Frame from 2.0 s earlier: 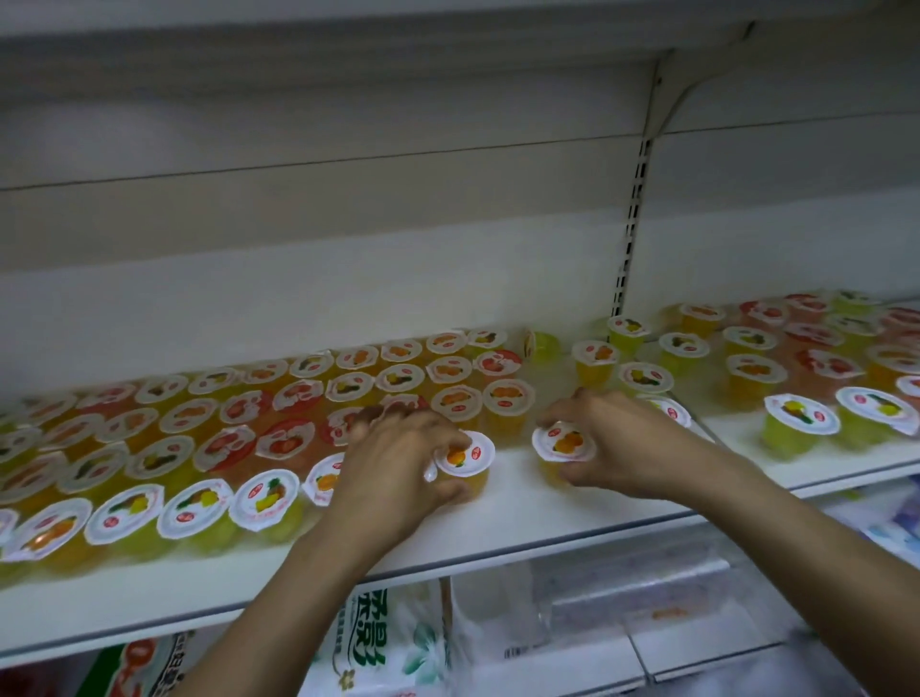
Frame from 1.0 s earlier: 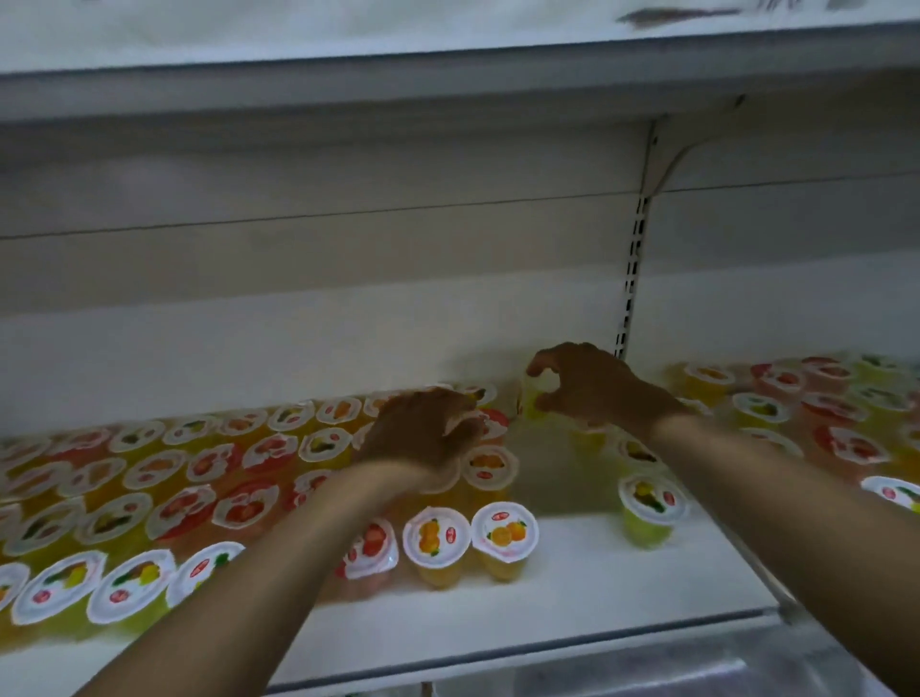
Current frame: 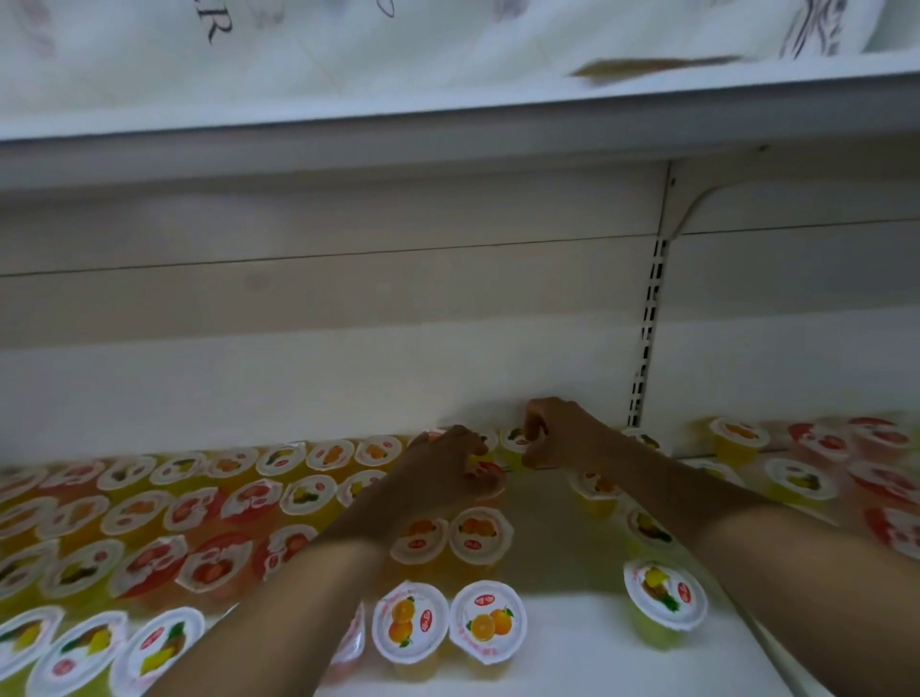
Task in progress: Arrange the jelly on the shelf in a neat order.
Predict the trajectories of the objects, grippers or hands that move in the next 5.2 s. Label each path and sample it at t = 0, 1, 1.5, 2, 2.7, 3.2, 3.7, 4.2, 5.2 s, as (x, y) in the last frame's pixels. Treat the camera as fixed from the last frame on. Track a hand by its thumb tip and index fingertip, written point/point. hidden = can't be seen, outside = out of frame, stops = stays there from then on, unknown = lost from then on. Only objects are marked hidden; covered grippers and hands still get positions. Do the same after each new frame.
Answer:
orange jelly cup: (595, 489) (533, 478) stops
green pineapple jelly cup: (650, 530) (650, 519) (650, 514) (550, 538) stops
green pineapple jelly cup: (664, 601) (664, 601) (664, 601) (664, 601) (657, 597) (561, 632) (570, 633) stops
green pineapple jelly cup: (643, 443) (643, 443) (643, 443) (643, 443) (643, 443) (643, 443) (644, 458) (583, 438) (570, 439)
green pineapple jelly cup: (712, 471) (712, 471) (712, 471) (712, 471) (712, 471) (712, 471) hidden hidden (673, 478)
left hand: (502, 475)/(484, 440) (484, 489)/(485, 469) (496, 531)/(492, 508) (502, 543)/(496, 509) (525, 644)/(512, 557) (514, 672)/(503, 602) (536, 484)/(531, 453) (565, 465)/(539, 435) (546, 478)/(547, 466)
right hand: (528, 464)/(530, 440) (518, 496)/(521, 465) (616, 530)/(620, 491) (530, 545)/(546, 499) (634, 627)/(611, 533) (533, 644)/(545, 562) (613, 483)/(614, 443) (590, 458)/(585, 428) (674, 495)/(668, 454)

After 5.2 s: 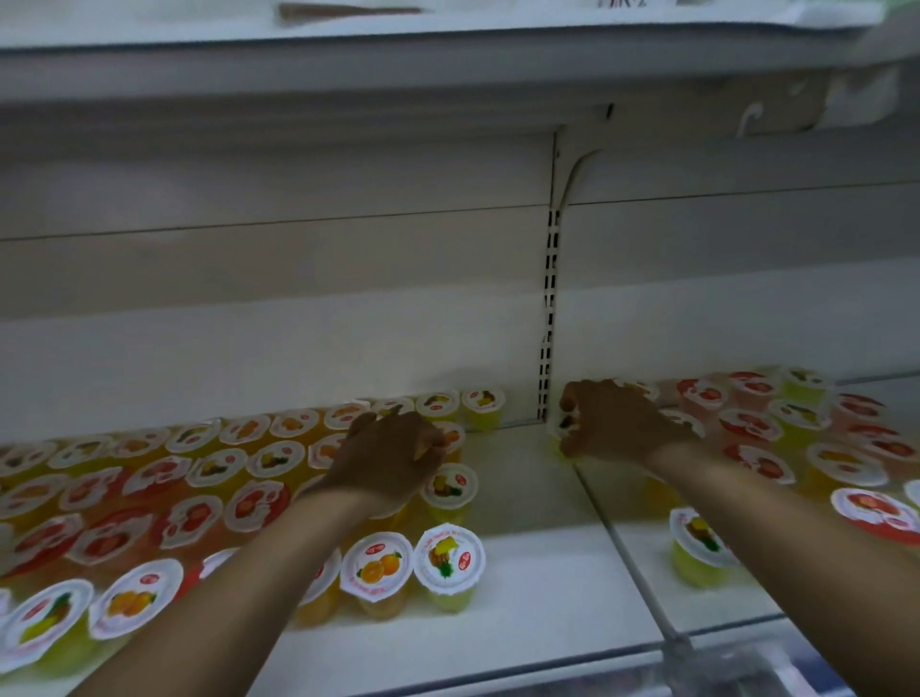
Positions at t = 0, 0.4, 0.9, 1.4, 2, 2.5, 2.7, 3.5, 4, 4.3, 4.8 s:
green pineapple jelly cup: (566, 431) (485, 435) (494, 433) stops
orange jelly cup: (660, 490) (660, 490) (616, 480) (575, 470) (501, 479) (509, 480) stops
green pineapple jelly cup: (700, 545) (700, 545) (700, 545) (700, 545) (696, 547) (693, 548) (637, 540) (518, 557) stops
orange jelly cup: (641, 391) (641, 391) (641, 391) (641, 391) (641, 391) (641, 391) (641, 391) (641, 391) (625, 388) (615, 386) (521, 396)
left hand: (444, 436)/(450, 427) (454, 437)/(446, 434) (456, 464)/(455, 448) (468, 492)/(464, 478) (463, 487)/(457, 477) (481, 552)/(461, 505) (478, 605)/(464, 516) (492, 598)/(472, 537) (503, 419)/(493, 394) (505, 415)/(489, 392) (503, 412)/(488, 388)
right hand: (564, 446)/(564, 410) (480, 451)/(484, 418) (584, 458)/(585, 410) (561, 490)/(551, 445) (480, 492)/(489, 446) (693, 564)/(671, 493) (623, 556)/(618, 501) (491, 559)/(498, 510) (615, 398)/(624, 365) (607, 402)/(608, 380) (511, 411)/(521, 388)

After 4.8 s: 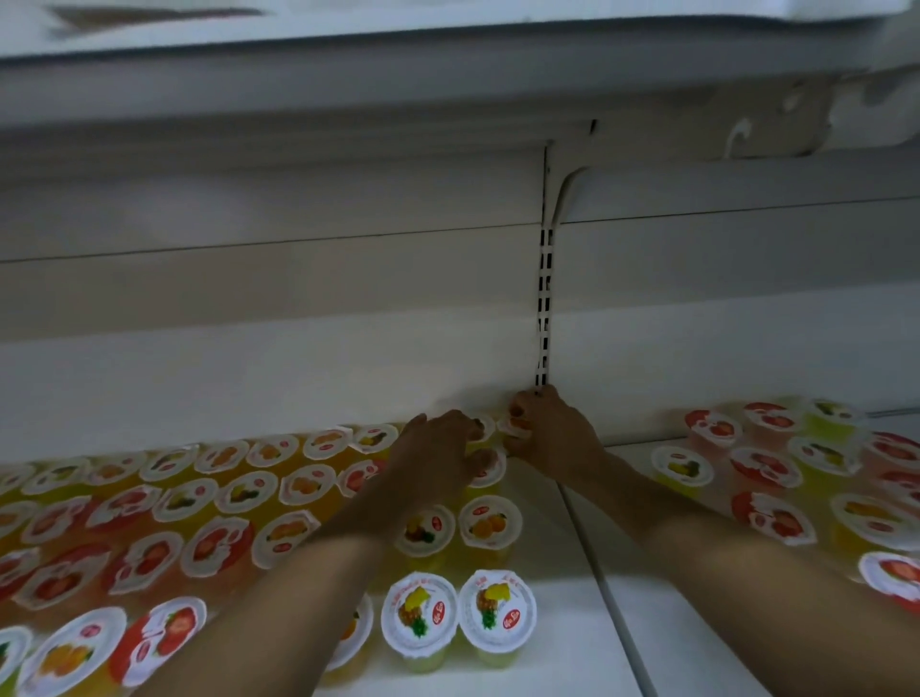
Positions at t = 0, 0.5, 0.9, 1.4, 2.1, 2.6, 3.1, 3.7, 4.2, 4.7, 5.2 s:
green pineapple jelly cup: (496, 616) (496, 616) (496, 616) (496, 616) (496, 616) (496, 616) (496, 616) (496, 616) (496, 616) (510, 619) (524, 643)
green pineapple jelly cup: (681, 470) (681, 470) (604, 455) (528, 466) (536, 464) stops
red strawberry jelly cup: (772, 522) (772, 522) (772, 522) (772, 522) (755, 511) (582, 512) (549, 513) stops
green pineapple jelly cup: (820, 620) (820, 620) (820, 620) (820, 620) (820, 620) (820, 620) (820, 620) (802, 611) (580, 609) (562, 605) (596, 615)
left hand: (492, 446)/(479, 417) (486, 456)/(482, 427) (489, 474)/(490, 463) (491, 479)/(484, 467) (511, 523)/(502, 509) (503, 527)/(505, 516) (490, 523)/(500, 505) (525, 667)/(517, 604) (508, 641)/(509, 597) (505, 650)/(506, 612) (562, 673)/(543, 577)
right hand: (504, 441)/(517, 417) (613, 466)/(614, 398) (589, 473)/(591, 430) (514, 480)/(525, 443) (728, 524)/(744, 481) (568, 544)/(554, 492) (537, 532)/(533, 480) (801, 646)/(757, 558) (559, 632)/(555, 569) (549, 629)/(546, 562) (836, 637)/(820, 537)

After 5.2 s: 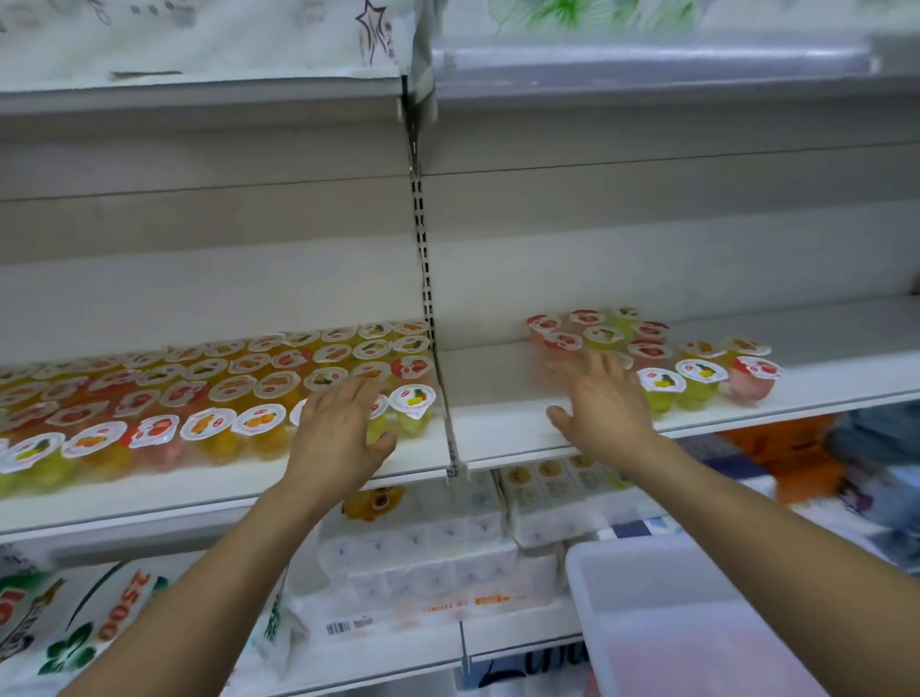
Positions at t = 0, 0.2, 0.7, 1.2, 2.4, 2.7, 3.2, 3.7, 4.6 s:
red strawberry jelly cup: (601, 393) (598, 393) (514, 400) (461, 401) stops
orange jelly cup: (611, 366) (611, 366) (611, 366) (611, 366) (477, 368) (459, 367) stops
red strawberry jelly cup: (562, 343) (562, 343) (562, 343) (562, 343) (562, 343) (562, 343) (557, 341) (492, 345) (461, 351)
left hand: (393, 429)/(388, 384) (420, 435)/(415, 392) (417, 418)/(421, 401) (415, 423)/(417, 406) (432, 377)/(428, 366) (433, 374)/(426, 370) (425, 357)/(420, 336) (423, 332)/(416, 330) (425, 331)/(409, 335)
right hand: (549, 406)/(554, 360) (601, 402)/(592, 367) (505, 414)/(501, 382) (453, 420)/(449, 390) (469, 385)/(463, 363) (455, 384)/(445, 362) (547, 340)/(551, 317) (475, 356)/(477, 343) (480, 348)/(455, 324)

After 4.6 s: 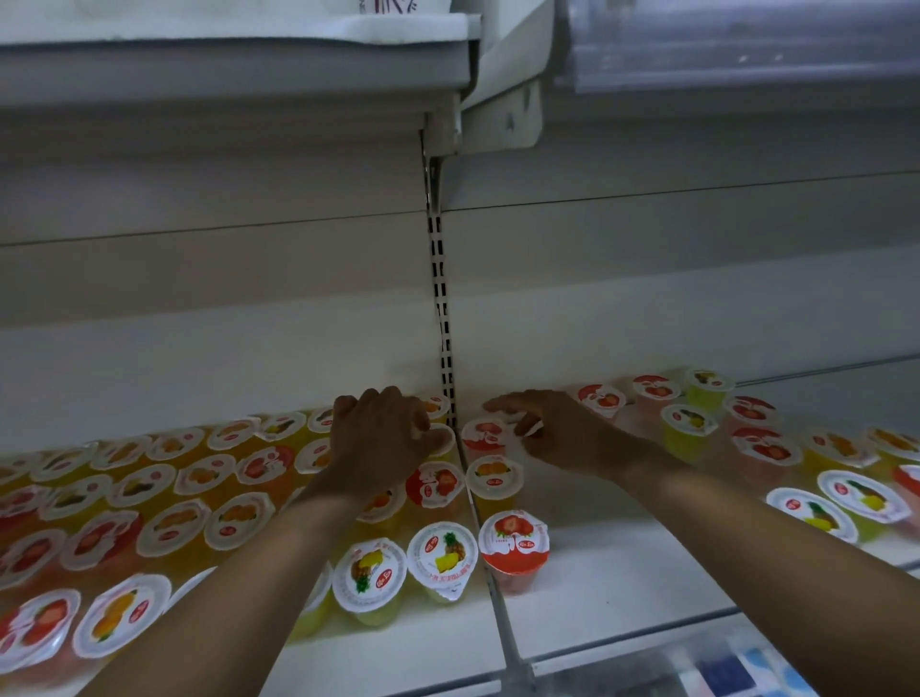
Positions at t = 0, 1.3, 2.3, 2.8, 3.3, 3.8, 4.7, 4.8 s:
red strawberry jelly cup: (599, 401) (476, 404) stops
red strawberry jelly cup: (655, 391) (655, 391) (638, 381) (519, 396) stops
green pineapple jelly cup: (689, 425) (689, 425) (689, 425) (689, 425) (689, 425) (640, 418) (537, 428) (537, 428)
red strawberry jelly cup: (765, 450) (765, 450) (765, 450) (765, 450) (765, 450) (765, 450) (765, 450) (744, 452)
left hand: (446, 420)/(422, 422) (433, 413)/(431, 420) (488, 411)/(487, 396) (486, 412)/(484, 395) (492, 414)/(487, 396) (504, 439)/(500, 434) (509, 454)/(504, 429) (522, 467)/(516, 448)
right hand: (520, 439)/(484, 405) (486, 401)/(482, 395) (635, 385)/(631, 375) (508, 412)/(513, 399) (556, 404)/(551, 361) (634, 430)/(630, 401) (576, 433)/(577, 384) (648, 424)/(660, 385)

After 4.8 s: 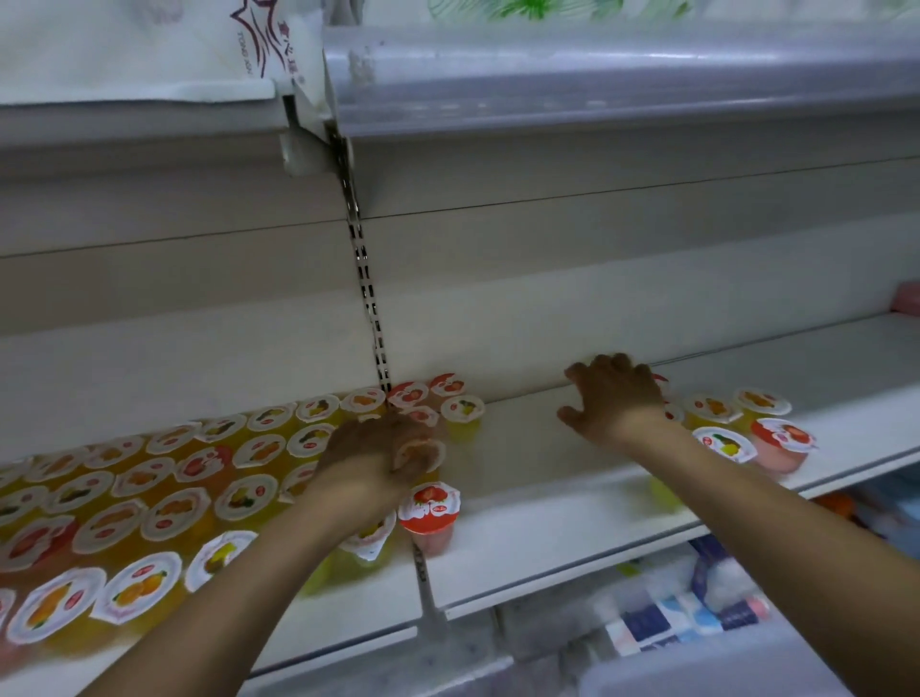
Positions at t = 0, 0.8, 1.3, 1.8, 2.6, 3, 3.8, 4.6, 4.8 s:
red strawberry jelly cup: (428, 513) (428, 513) (428, 513) (428, 513) (428, 513) (449, 508) (446, 511) hidden hidden
red strawberry jelly cup: (636, 417) (490, 444) (468, 442) (476, 444) stops
green pineapple jelly cup: (664, 494) (664, 494) (664, 494) (598, 496) (494, 499) (489, 498) (491, 502) (516, 499) (516, 499)
green pineapple jelly cup: (723, 447) (723, 447) (723, 447) (723, 447) (723, 447) (723, 447) (723, 447) (667, 463) (575, 485)
left hand: (436, 444)/(439, 431) (439, 456)/(444, 454) (435, 455)/(437, 454) (453, 527)/(442, 476) (453, 527)/(448, 489) (454, 532)/(441, 502) (467, 529)/(439, 471) (493, 545)/(500, 516) (501, 542)/(506, 515)
right hand: (559, 402)/(571, 368) (479, 455)/(488, 422) (471, 455)/(471, 425) (624, 487)/(604, 405) (481, 513)/(477, 465) (479, 516)/(476, 468) (478, 536)/(483, 453) (679, 473)/(647, 445) (587, 493)/(556, 467)

